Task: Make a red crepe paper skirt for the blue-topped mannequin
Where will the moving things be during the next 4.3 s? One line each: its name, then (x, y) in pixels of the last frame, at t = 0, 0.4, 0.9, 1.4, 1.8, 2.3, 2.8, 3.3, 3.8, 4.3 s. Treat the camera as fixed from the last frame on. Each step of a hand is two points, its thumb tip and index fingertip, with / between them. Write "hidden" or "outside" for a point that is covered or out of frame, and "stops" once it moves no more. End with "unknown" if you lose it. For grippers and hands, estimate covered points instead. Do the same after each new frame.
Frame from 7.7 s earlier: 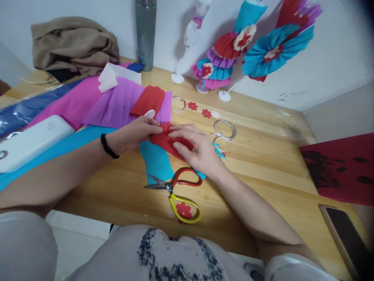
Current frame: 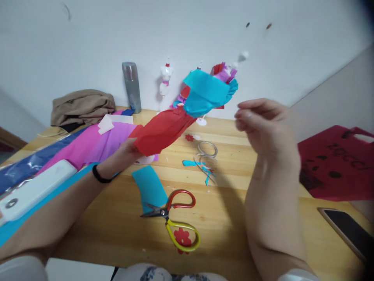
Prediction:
blue-topped mannequin with red crepe paper skirt: (175, 121) (199, 151) (186, 135) (172, 126) (147, 117) (149, 121) (155, 122) (150, 121) (149, 120) (152, 122)
left hand: (153, 150)/(156, 149) (172, 176)/(177, 169) (170, 174)/(167, 177) (164, 161)/(164, 164) (156, 150)/(158, 154) (157, 153)/(157, 156) (160, 158)/(156, 159) (157, 154)/(155, 157) stops
right hand: (237, 113)/(241, 107) (218, 167)/(176, 138) (193, 142)/(171, 130) (172, 146)/(169, 139) (160, 148)/(159, 150) (158, 150)/(162, 154) (157, 149)/(164, 156) (155, 153)/(160, 155) (159, 151)/(159, 151) (159, 149)/(164, 154)

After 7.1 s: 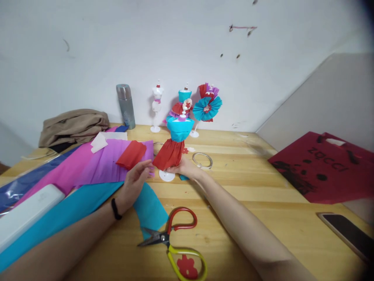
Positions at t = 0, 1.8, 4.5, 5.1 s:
blue-topped mannequin with red crepe paper skirt: (174, 148) (137, 169) (164, 158) (165, 160)
scissors with red and yellow handles: (167, 238) (167, 238) (197, 186) (195, 187)
left hand: (150, 168)/(152, 162) (134, 144)/(138, 151) (169, 138)/(169, 140) (173, 140)/(172, 142)
right hand: (164, 174)/(166, 165) (188, 236)/(179, 233) (208, 201)/(190, 195) (204, 204)/(193, 196)

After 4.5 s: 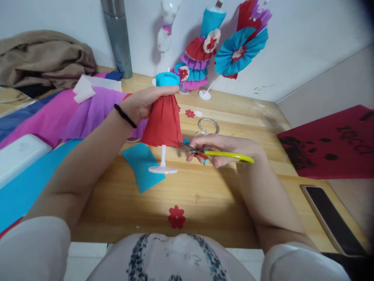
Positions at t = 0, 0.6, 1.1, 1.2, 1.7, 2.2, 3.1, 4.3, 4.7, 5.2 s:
left hand: (175, 90)/(175, 93) (180, 94)/(178, 97) (181, 95)/(178, 98) (181, 96)/(178, 99) (183, 99)/(179, 100) (183, 99)/(180, 101) (180, 99)/(178, 102) (171, 87)/(172, 90) (172, 85)/(169, 90) unknown
right hand: (215, 170)/(191, 160) (208, 171)/(194, 162) (203, 170)/(194, 159) (204, 170)/(194, 159) (206, 176)/(197, 160) (202, 173)/(195, 161) (209, 174)/(196, 162) (209, 167)/(204, 159) (201, 166)/(195, 151) (195, 164)/(190, 149)

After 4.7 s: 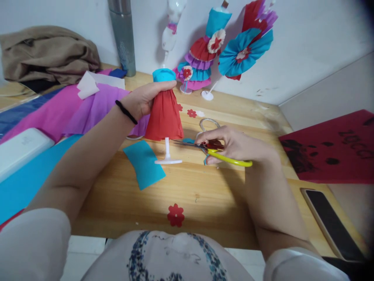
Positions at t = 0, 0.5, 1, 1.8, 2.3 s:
scissors with red and yellow handles: (206, 148) (201, 148) (203, 150) (211, 151) (197, 155)
right hand: (202, 165)/(196, 150) (196, 162)/(191, 148) (198, 165)/(193, 154) (209, 165)/(211, 157) (195, 169)/(195, 161)

